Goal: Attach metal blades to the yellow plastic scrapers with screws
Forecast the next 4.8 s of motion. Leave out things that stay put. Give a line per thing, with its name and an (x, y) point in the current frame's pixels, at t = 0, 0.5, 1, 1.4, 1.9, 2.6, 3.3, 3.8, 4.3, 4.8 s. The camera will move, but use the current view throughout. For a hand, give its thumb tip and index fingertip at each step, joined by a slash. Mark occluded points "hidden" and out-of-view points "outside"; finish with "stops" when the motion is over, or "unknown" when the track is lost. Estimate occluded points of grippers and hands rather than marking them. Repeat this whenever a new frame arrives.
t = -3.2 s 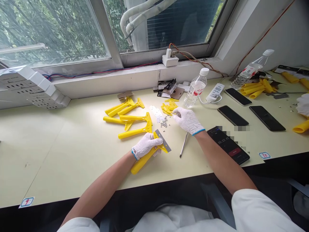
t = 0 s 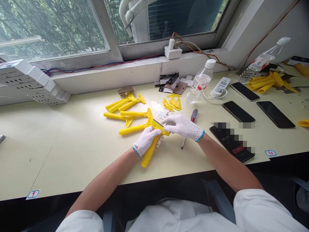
yellow plastic scraper handle: (152, 148) (151, 150) (150, 151) (150, 153) stops
metal scraper blade: (159, 124) (160, 126) (161, 127) (168, 133) (169, 137) (169, 137) (167, 135) (168, 136) (167, 134) hidden
small yellow plastic clamp plate: (160, 128) (161, 130) (162, 133) (165, 135) (165, 138) (165, 138) (165, 137) (166, 138) (165, 136) (164, 136)
left hand: (162, 130)/(162, 133) (162, 132)/(161, 138) (163, 133)/(163, 140) (166, 140)/(165, 143) (166, 143)/(165, 148) (166, 141)/(165, 147) (167, 141)/(164, 147) (167, 143)/(164, 147) (166, 141)/(164, 146) (165, 139)/(164, 143)
right hand: (165, 128)/(161, 125) (164, 132)/(165, 132) (165, 133)/(167, 132) (162, 128)/(163, 129) (161, 128)/(162, 131) (160, 126)/(162, 128) (176, 114)/(175, 115) (173, 119)/(172, 119) (170, 120)/(172, 124) (160, 130)/(162, 132)

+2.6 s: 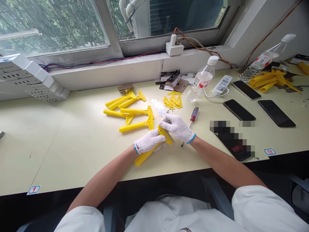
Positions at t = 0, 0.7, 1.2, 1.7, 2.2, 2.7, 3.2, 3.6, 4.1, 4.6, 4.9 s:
yellow plastic scraper handle: (149, 152) (149, 151) (149, 152) (149, 152) (150, 151) (149, 153) (149, 153) (154, 138) (152, 138) stops
left hand: (167, 138)/(165, 145) (167, 139)/(164, 145) (167, 141)/(164, 145) (166, 138)/(164, 144) (165, 137)/(164, 141) (166, 141)/(165, 148) (165, 142)/(165, 148) (159, 139)/(163, 127) (158, 137)/(164, 127) (158, 135)/(162, 128) (158, 133)/(161, 127)
right hand: (160, 123)/(162, 125) (176, 112)/(176, 112) (173, 117)/(173, 117) (171, 118)/(172, 122) (160, 128)/(162, 130) (161, 133)/(158, 130) (162, 133)/(160, 133) (166, 126)/(166, 125) (163, 118)/(167, 122) (162, 123)/(167, 123) (163, 124)/(164, 124)

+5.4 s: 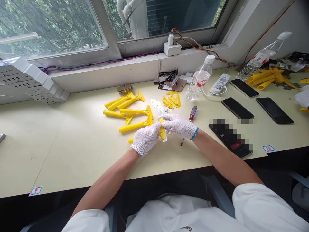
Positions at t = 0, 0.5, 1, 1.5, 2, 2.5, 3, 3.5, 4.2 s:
yellow plastic scraper handle: (149, 136) (150, 136) (149, 137) (152, 131) (149, 145) stops
metal scraper blade: (166, 132) (166, 132) (167, 134) (161, 125) (159, 125) (160, 125) (161, 125) stops
left hand: (156, 131)/(158, 128) (157, 132)/(159, 128) (156, 132)/(159, 130) (157, 131)/(161, 125) (163, 138)/(161, 141) stops
right hand: (160, 125)/(158, 121) (163, 124)/(160, 118) (162, 126)/(161, 120) (168, 113)/(166, 110) (165, 125)/(166, 128) (164, 125)/(168, 128) (164, 126)/(168, 130) (163, 125)/(168, 129) (165, 128)/(169, 131)

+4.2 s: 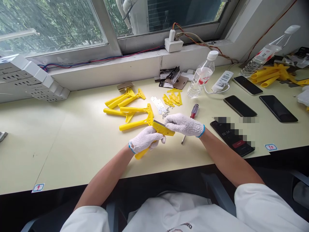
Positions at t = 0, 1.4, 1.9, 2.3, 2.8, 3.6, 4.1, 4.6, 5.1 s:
metal scraper blade: (163, 125) hidden (162, 126) (164, 129) (165, 130) (163, 127) (163, 125) (165, 129) (168, 130)
left hand: (164, 137)/(162, 141) (161, 127)/(159, 134) (161, 127)/(160, 129) (164, 130)/(161, 133) (165, 131)/(163, 134) (161, 127)/(160, 130) (161, 126)/(159, 129) (161, 127)/(160, 128) (166, 128)/(164, 132)
right hand: (166, 126)/(169, 129) (161, 134)/(160, 137) (164, 129)/(168, 130) (167, 132)/(169, 134) (167, 132)/(171, 133) (170, 135)/(173, 137) (171, 135)/(173, 136) (175, 114)/(172, 114) (166, 122)/(167, 123)

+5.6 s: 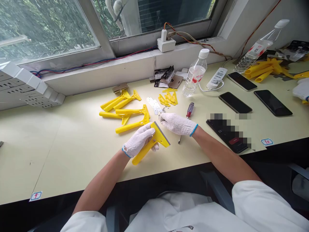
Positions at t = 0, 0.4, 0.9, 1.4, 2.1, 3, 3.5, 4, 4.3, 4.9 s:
yellow plastic scraper handle: (148, 146) (149, 142) (148, 137) (148, 137) (147, 137) (144, 135) (141, 135) (144, 136) (146, 138) (148, 139)
metal scraper blade: (162, 133) (164, 139) (166, 145) hidden hidden (162, 134) (163, 135) (164, 135) hidden hidden
small metal screw: (160, 117) (165, 141) hidden hidden hidden hidden hidden hidden hidden (164, 142)
screwdriver with red and purple handle: (186, 122) (186, 122) (186, 122) (186, 122) (186, 122) (186, 122) (186, 122) (186, 123) (183, 113) (175, 114)
left hand: (157, 130)/(157, 133) (163, 146)/(162, 147) (166, 141)/(160, 146) unknown
right hand: (162, 122)/(162, 123) (166, 143)/(165, 139) (162, 142)/(163, 136) (160, 142)/(162, 137) (159, 140)/(162, 136) (167, 133)/(157, 124) (170, 108)/(173, 112) (183, 114)/(189, 107) (185, 101)/(184, 95) (178, 104)/(182, 101)

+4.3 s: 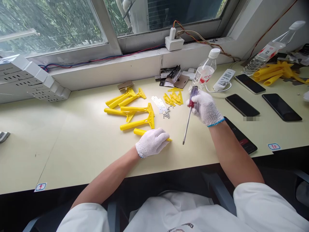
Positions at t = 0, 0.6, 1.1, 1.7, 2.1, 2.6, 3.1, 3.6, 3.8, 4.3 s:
screwdriver with red and purple handle: (190, 113) (182, 114) (182, 114) (182, 113) (176, 112) (173, 109) (175, 112) (175, 112) (177, 110) (178, 108)
left hand: (168, 141)/(167, 139) (168, 146)/(167, 143) (168, 146)/(167, 144) (168, 148)/(168, 145) (167, 148)/(166, 146) (165, 146)/(166, 145) (168, 149)/(167, 147) (168, 149)/(167, 148) (166, 148)/(166, 146) (166, 146)/(166, 143)
right hand: (192, 101)/(191, 95) (185, 103)/(189, 100) (185, 104)/(188, 100) (186, 102)/(187, 88) (181, 85)/(178, 84) (172, 82)/(171, 83) (172, 88)/(175, 88) (174, 92)/(175, 90) (180, 93)/(179, 88) (182, 89)/(180, 86)

